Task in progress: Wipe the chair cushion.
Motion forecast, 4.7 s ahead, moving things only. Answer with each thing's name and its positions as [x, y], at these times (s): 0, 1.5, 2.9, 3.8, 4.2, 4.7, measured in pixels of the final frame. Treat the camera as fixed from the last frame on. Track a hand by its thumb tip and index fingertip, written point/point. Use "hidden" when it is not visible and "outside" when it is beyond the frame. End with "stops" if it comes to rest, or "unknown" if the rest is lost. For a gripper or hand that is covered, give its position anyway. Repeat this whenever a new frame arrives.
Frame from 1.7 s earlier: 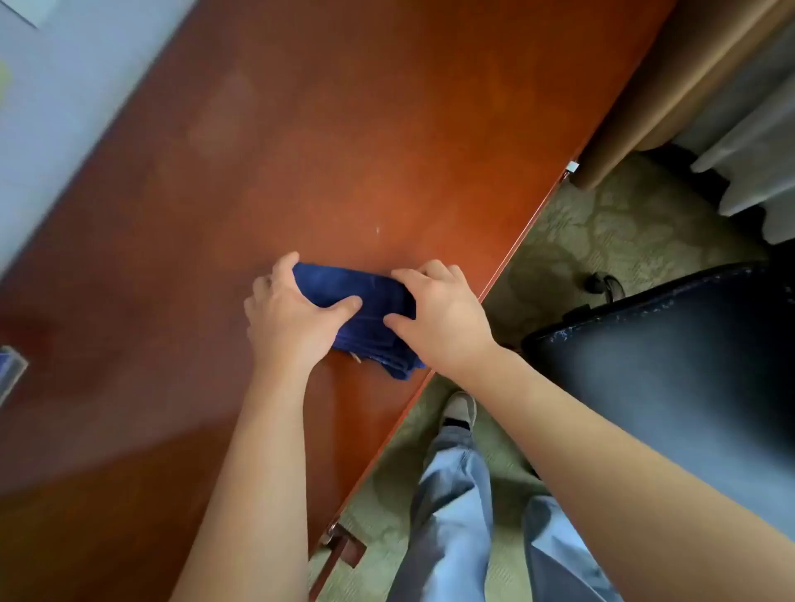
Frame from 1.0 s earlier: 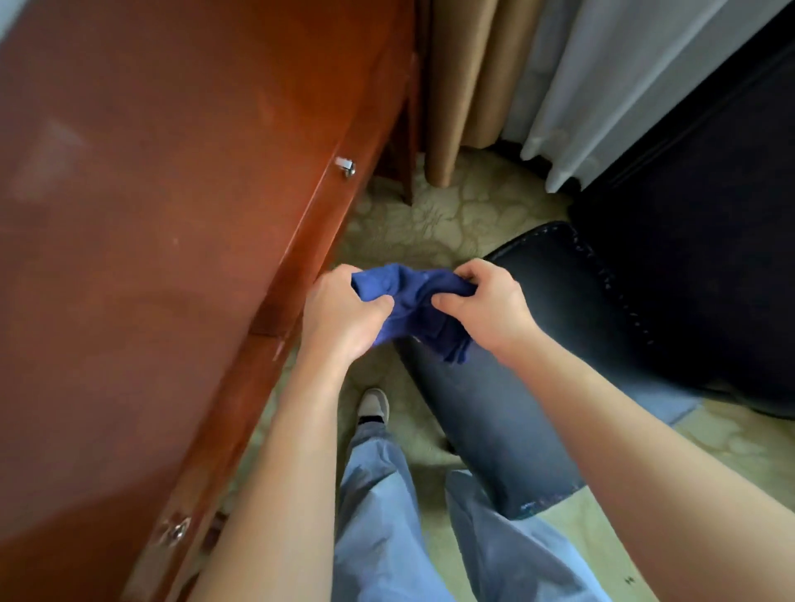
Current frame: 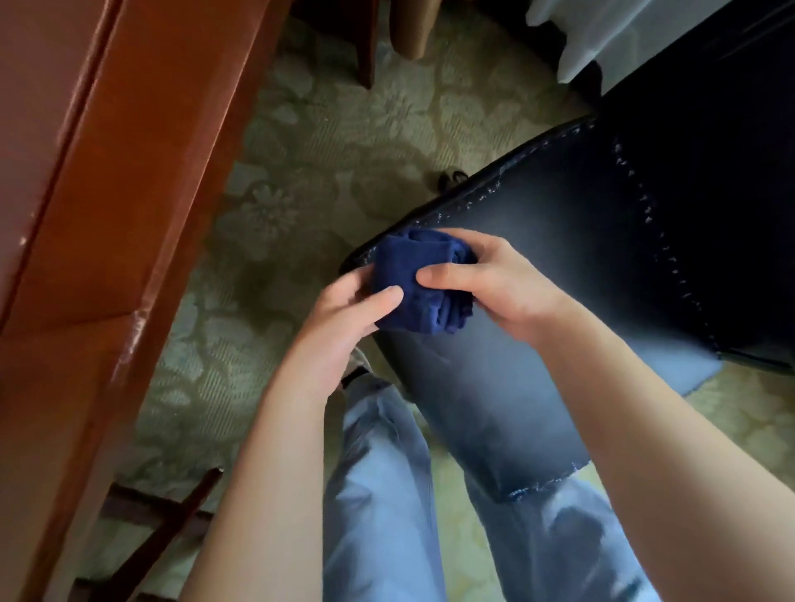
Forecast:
dark blue rag: [422, 281] [362, 253] [362, 244] [395, 236] [430, 218] [440, 206]
left hand: [404, 297]/[399, 269] [378, 298]/[347, 268] [378, 290]/[354, 273] [387, 277]/[357, 263] [387, 268]/[357, 251] [404, 258]/[379, 232]
right hand: [421, 281]/[416, 246] [358, 266]/[360, 213] [356, 255]/[361, 222] [393, 243]/[394, 213] [430, 220]/[432, 201] [439, 210]/[447, 179]

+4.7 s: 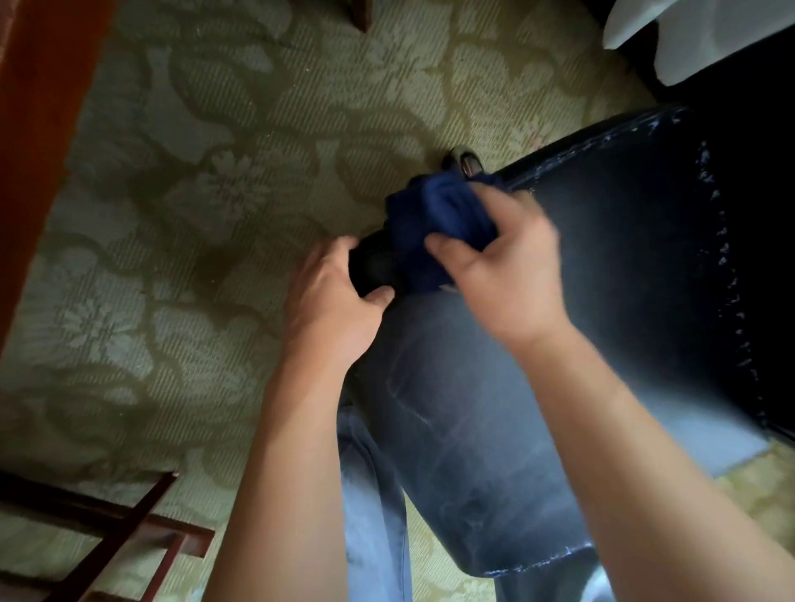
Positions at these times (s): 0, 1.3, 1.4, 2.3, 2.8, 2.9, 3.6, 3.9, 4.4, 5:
dark blue rag: [437, 227] [472, 210] [474, 209] [503, 194] [592, 146] [537, 163] [658, 128] [563, 154] [663, 126] [628, 146]
left hand: [382, 289]/[352, 247] [446, 259]/[422, 220] [448, 260]/[418, 215] [449, 261]/[418, 208] [470, 246]/[437, 194] [497, 237]/[459, 195] [506, 219]/[481, 177] [524, 224]/[490, 198] [513, 225]/[489, 184] [563, 215]/[551, 164]
right hand: [436, 236]/[452, 186] [475, 218]/[484, 169] [483, 215]/[486, 176] [509, 197]/[514, 174] [590, 145]/[613, 102] [540, 173]/[547, 130] [658, 120]/[679, 95] [563, 160]/[580, 113] [665, 117]/[682, 91] [625, 149]/[648, 101]

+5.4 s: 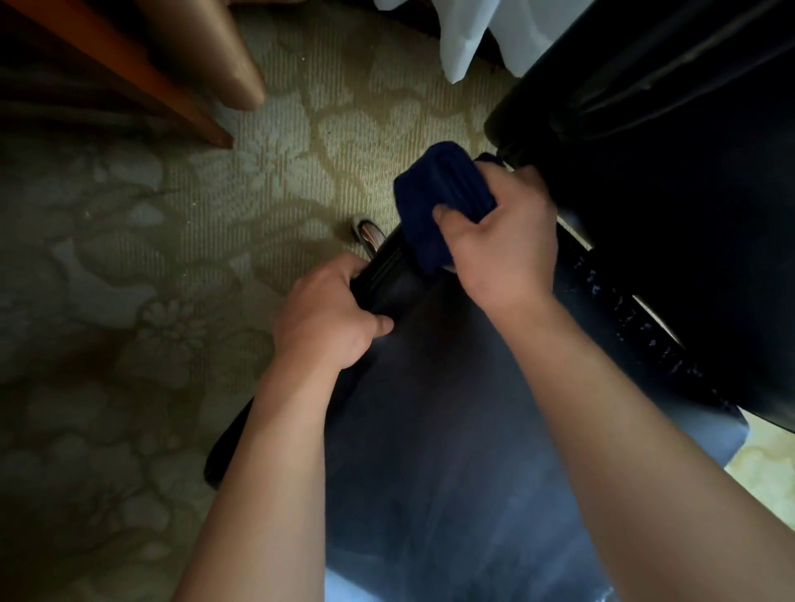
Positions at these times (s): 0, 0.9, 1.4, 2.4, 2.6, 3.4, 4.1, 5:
dark blue rag: [443, 202] [475, 193] [448, 249] [448, 218] [447, 207] [441, 214] [538, 244] [487, 201]
left hand: [396, 318]/[375, 269] [393, 318]/[375, 268] [413, 222]/[426, 222] [451, 258]/[443, 225] [451, 291]/[453, 216] [422, 277]/[393, 227] [411, 277]/[398, 232] [438, 264]/[425, 209]
right hand: [441, 197]/[451, 168] [476, 214]/[485, 151] [445, 289]/[450, 213] [399, 258]/[444, 193] [418, 252]/[442, 171] [424, 250]/[425, 197] [543, 267]/[562, 223] [511, 230]/[509, 185]

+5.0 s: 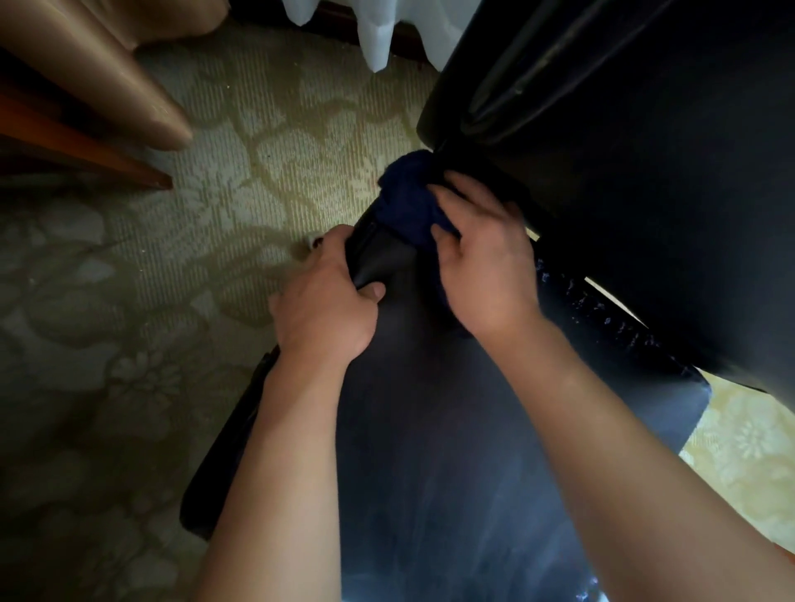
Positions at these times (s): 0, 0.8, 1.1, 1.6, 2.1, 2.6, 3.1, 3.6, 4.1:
dark blue rag: [416, 209] [426, 211] [453, 228] [531, 290] [523, 277] [536, 287] [572, 320] [525, 288] [602, 344]
left hand: [382, 278]/[358, 226] [412, 291]/[381, 214] [406, 289]/[381, 212] [406, 287]/[377, 213] [452, 315]/[448, 231] [472, 317]/[451, 238] [465, 318]/[445, 239] stops
right hand: [445, 233]/[435, 189] [449, 237]/[438, 189] [475, 250]/[468, 205] [547, 307]/[551, 264] [534, 303]/[548, 256] [557, 308]/[554, 261] [584, 344]/[589, 295] [551, 305]/[549, 253] [624, 370]/[635, 321]

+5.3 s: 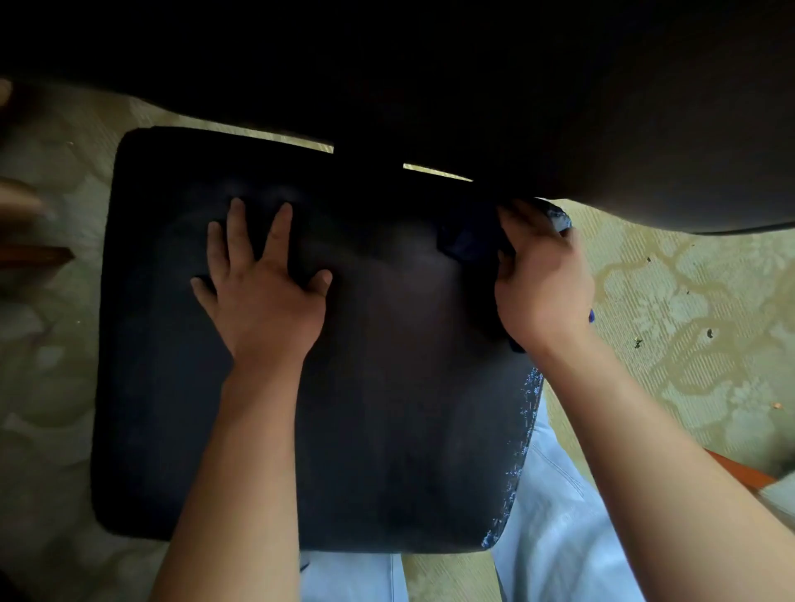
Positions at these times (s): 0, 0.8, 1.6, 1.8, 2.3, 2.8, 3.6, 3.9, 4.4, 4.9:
dark blue rag: [478, 242] [461, 238] [464, 244] [502, 247] [534, 264] [558, 256] [577, 258] [551, 287] [544, 287] [511, 339]
left hand: [328, 270]/[279, 202] [386, 276]/[339, 209] [425, 294]/[389, 226] [426, 293]/[388, 224] [457, 306]/[418, 244] [488, 328]/[443, 272] [498, 379]/[450, 346] [494, 377]/[446, 346] [461, 425]/[407, 417] [464, 428]/[407, 418]
right hand: [517, 251]/[498, 194] [499, 246]/[467, 190] [495, 253]/[468, 191] [545, 259]/[512, 201] [573, 283]/[536, 241] [586, 274]/[569, 227] [608, 280]/[578, 245] [581, 314]/[549, 289] [573, 304]/[547, 271] [542, 368]/[519, 339]

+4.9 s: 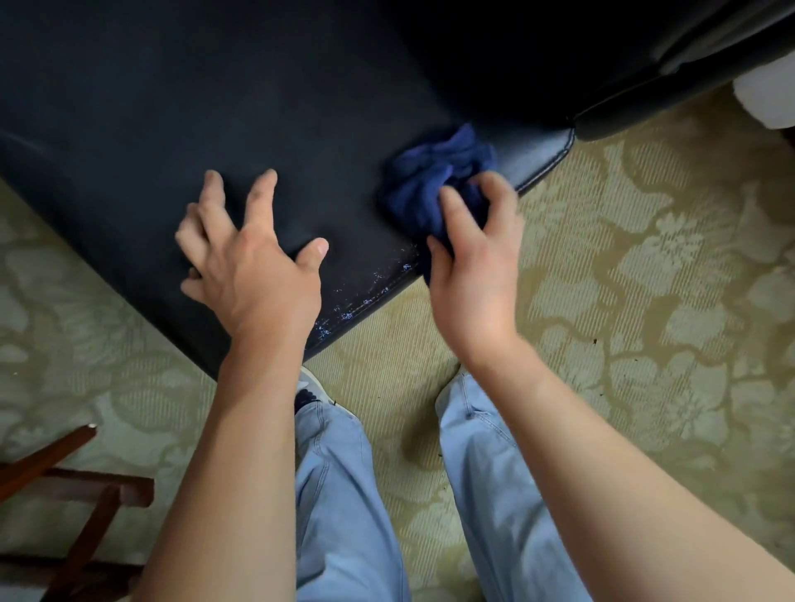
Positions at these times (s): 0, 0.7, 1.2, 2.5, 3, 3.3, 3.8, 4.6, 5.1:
dark blue rag: [435, 184] [465, 178] [419, 219] [407, 225] [365, 255] [394, 249] [296, 299] [239, 335] [236, 340]
left hand: [320, 246]/[271, 177] [314, 244]/[263, 174] [269, 242]/[225, 191] [199, 289]/[134, 247] [183, 313]/[126, 254] [186, 320]/[129, 268] [170, 325]/[138, 273] [136, 374]/[141, 283] [145, 377]/[152, 291]
right hand: [439, 243]/[441, 192] [464, 228]/[473, 180] [430, 267]/[437, 221] [406, 274]/[415, 229] [371, 300]/[380, 253] [385, 296]/[397, 252] [312, 345]/[305, 302] [263, 381]/[246, 344] [248, 395]/[223, 359]

